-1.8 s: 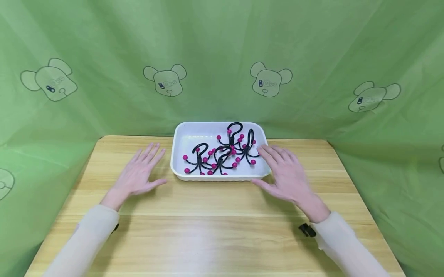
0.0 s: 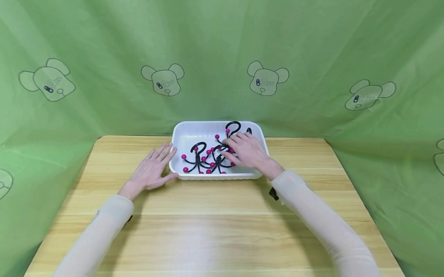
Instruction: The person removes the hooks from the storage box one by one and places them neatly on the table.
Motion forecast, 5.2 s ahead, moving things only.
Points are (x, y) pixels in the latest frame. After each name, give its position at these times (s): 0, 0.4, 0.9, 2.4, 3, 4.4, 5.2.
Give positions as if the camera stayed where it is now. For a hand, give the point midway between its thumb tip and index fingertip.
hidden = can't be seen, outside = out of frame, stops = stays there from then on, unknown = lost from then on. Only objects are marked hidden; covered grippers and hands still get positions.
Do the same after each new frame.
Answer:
black hook with pink ball tips: (218, 162) (218, 162) (219, 162) (227, 158) (225, 169) (191, 209) (173, 217)
right hand: (233, 147) (234, 147) (235, 148) (244, 142) (242, 152) (202, 198) (181, 206)

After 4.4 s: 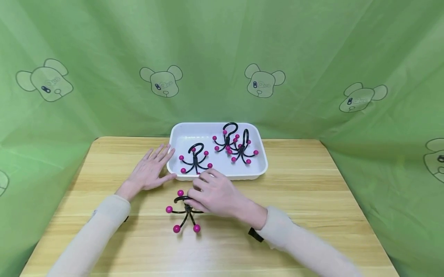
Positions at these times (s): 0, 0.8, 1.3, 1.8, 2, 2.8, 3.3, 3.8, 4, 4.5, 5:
black hook with pink ball tips: (189, 209) (171, 217) (166, 218) stops
right hand: (200, 197) (179, 206) (175, 206) (176, 206) (177, 206) (189, 181) (198, 162) (205, 149) stops

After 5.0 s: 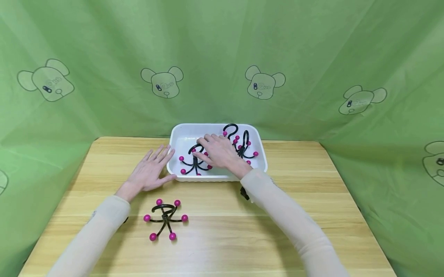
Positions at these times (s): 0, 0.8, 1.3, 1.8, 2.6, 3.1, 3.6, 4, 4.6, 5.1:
black hook with pink ball tips: (195, 162) (195, 162) (195, 161) (197, 161) (201, 159) (202, 157) (204, 163) (212, 170) (219, 188) (220, 203)
right hand: (207, 147) (210, 146) (212, 147) (211, 149) (214, 150) (218, 148) (222, 154) (230, 160) (238, 178) (238, 195)

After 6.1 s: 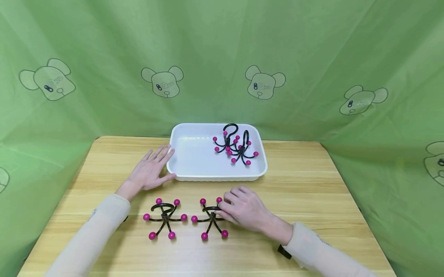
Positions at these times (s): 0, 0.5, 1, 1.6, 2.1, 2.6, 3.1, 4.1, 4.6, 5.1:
right hand: (229, 209) (230, 207) (230, 206) (242, 184) (250, 162) (256, 150) (257, 141) (255, 137) (257, 135) (260, 136)

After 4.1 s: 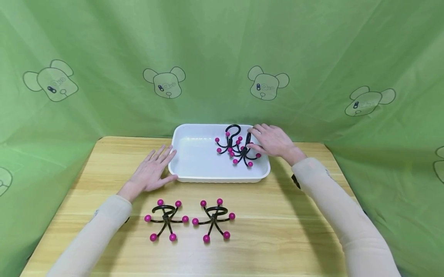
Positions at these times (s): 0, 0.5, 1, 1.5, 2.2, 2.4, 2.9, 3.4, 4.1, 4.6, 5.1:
black hook with pink ball tips: (244, 152) (245, 151) (245, 152) (245, 152) (248, 151) (250, 151) (256, 159) (258, 175) (260, 195) (263, 206) (261, 214)
right hand: (258, 138) (260, 137) (262, 138) (262, 139) (266, 138) (268, 138) (276, 144) (281, 159) (283, 180) (283, 195) (282, 203)

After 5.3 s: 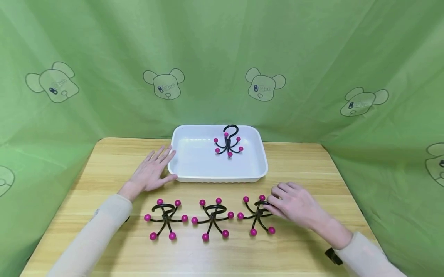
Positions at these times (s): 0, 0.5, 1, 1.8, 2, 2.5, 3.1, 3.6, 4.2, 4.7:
right hand: (278, 203) (277, 204) (277, 205) (271, 183) (268, 174) (259, 152) (253, 139) (246, 130) (239, 129) (239, 130)

